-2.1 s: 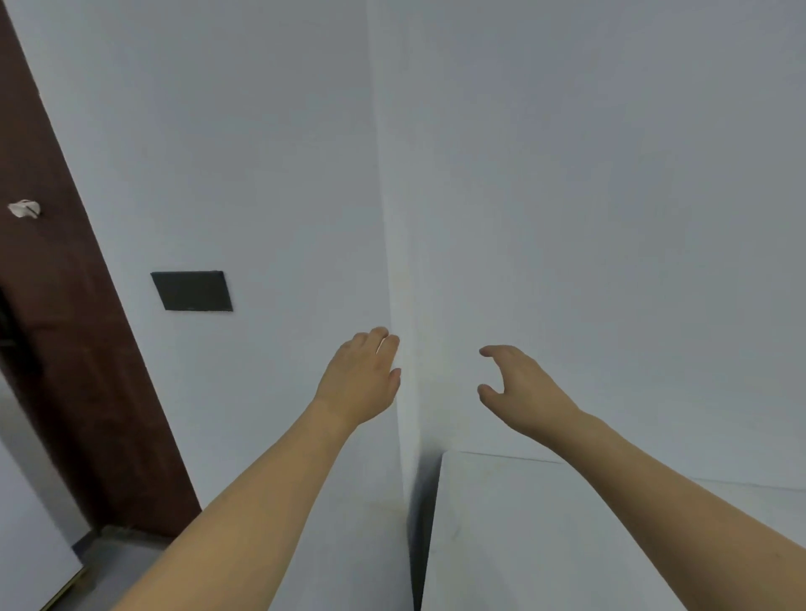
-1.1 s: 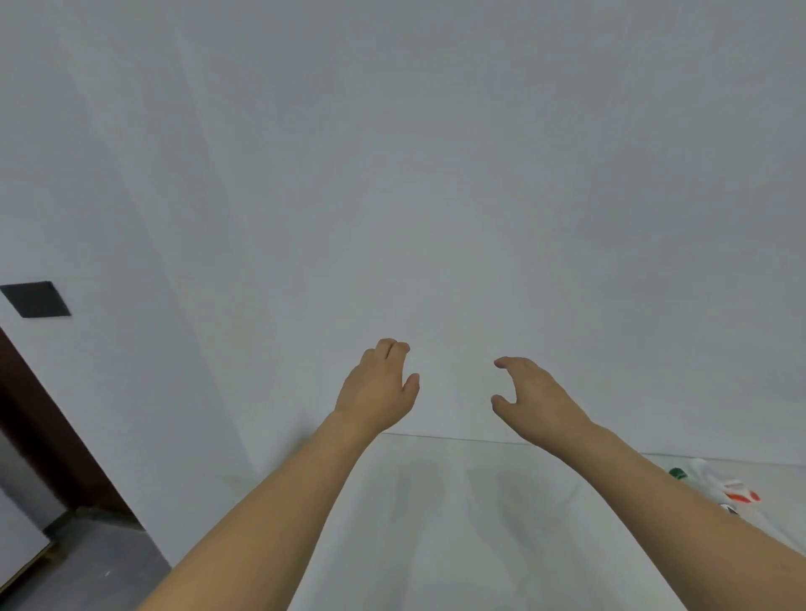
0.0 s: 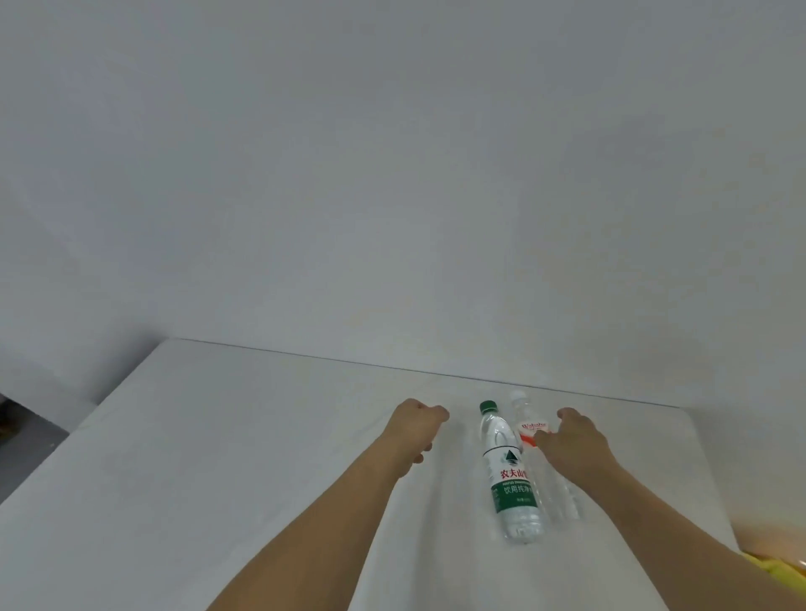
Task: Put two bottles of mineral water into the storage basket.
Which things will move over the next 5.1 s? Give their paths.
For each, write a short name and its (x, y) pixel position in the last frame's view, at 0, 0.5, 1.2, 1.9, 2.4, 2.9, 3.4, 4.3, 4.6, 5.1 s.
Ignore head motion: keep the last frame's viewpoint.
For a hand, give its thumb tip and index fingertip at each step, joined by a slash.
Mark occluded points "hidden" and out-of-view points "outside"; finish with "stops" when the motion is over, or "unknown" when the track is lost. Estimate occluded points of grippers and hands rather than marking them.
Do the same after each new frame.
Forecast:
green-capped water bottle: (509, 474) (507, 478) (498, 478) (387, 401) outside hidden hidden outside outside outside
white-capped Wahaha water bottle: (543, 456) (543, 461) (539, 450) (493, 375) (83, 165) hidden hidden outside outside outside
left hand: (443, 412)/(433, 419) (503, 410)/(493, 426) (495, 413)/(490, 424) (378, 310)/(361, 312) outside unknown
right hand: (535, 433)/(558, 420) (517, 451)/(547, 426) (521, 435)/(545, 430) (463, 357)/(481, 328) outside unknown

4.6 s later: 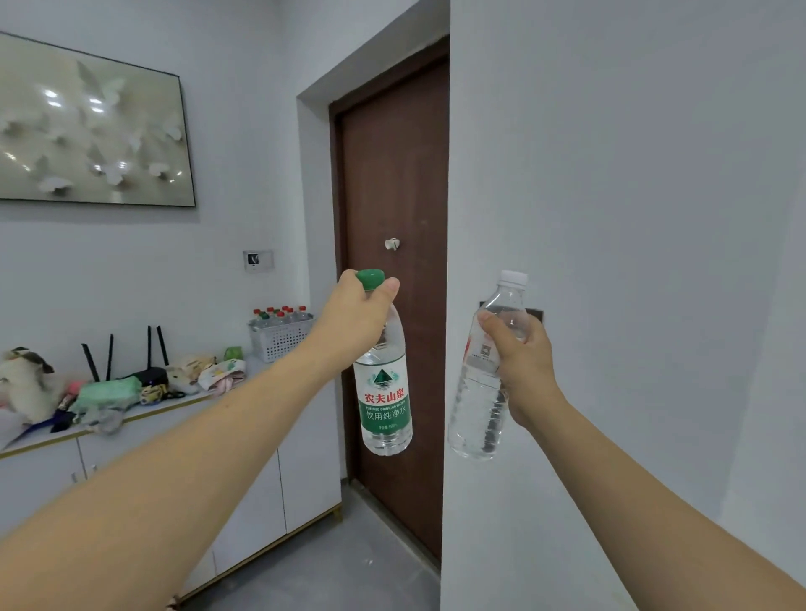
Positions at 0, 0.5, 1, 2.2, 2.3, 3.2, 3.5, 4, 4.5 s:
green-capped water bottle: (382, 370) (329, 335) (301, 301) (288, 282) (290, 284) (296, 313) (295, 318) stops
white-capped Wahaha water bottle: (487, 369) (385, 327) (344, 302) (316, 285) (316, 286) (309, 314) stops
left hand: (390, 274)/(379, 280) (333, 277)/(327, 282) (289, 257)/(288, 264) (281, 260)/(277, 262) (284, 264)/(280, 266) (298, 304)/(294, 304) (298, 310)/(293, 311) stops
right hand: (478, 314)/(495, 313) (379, 290)/(393, 290) (338, 278)/(351, 279) (315, 271)/(325, 273) (314, 274)/(323, 275) (304, 306)/(306, 307) stops

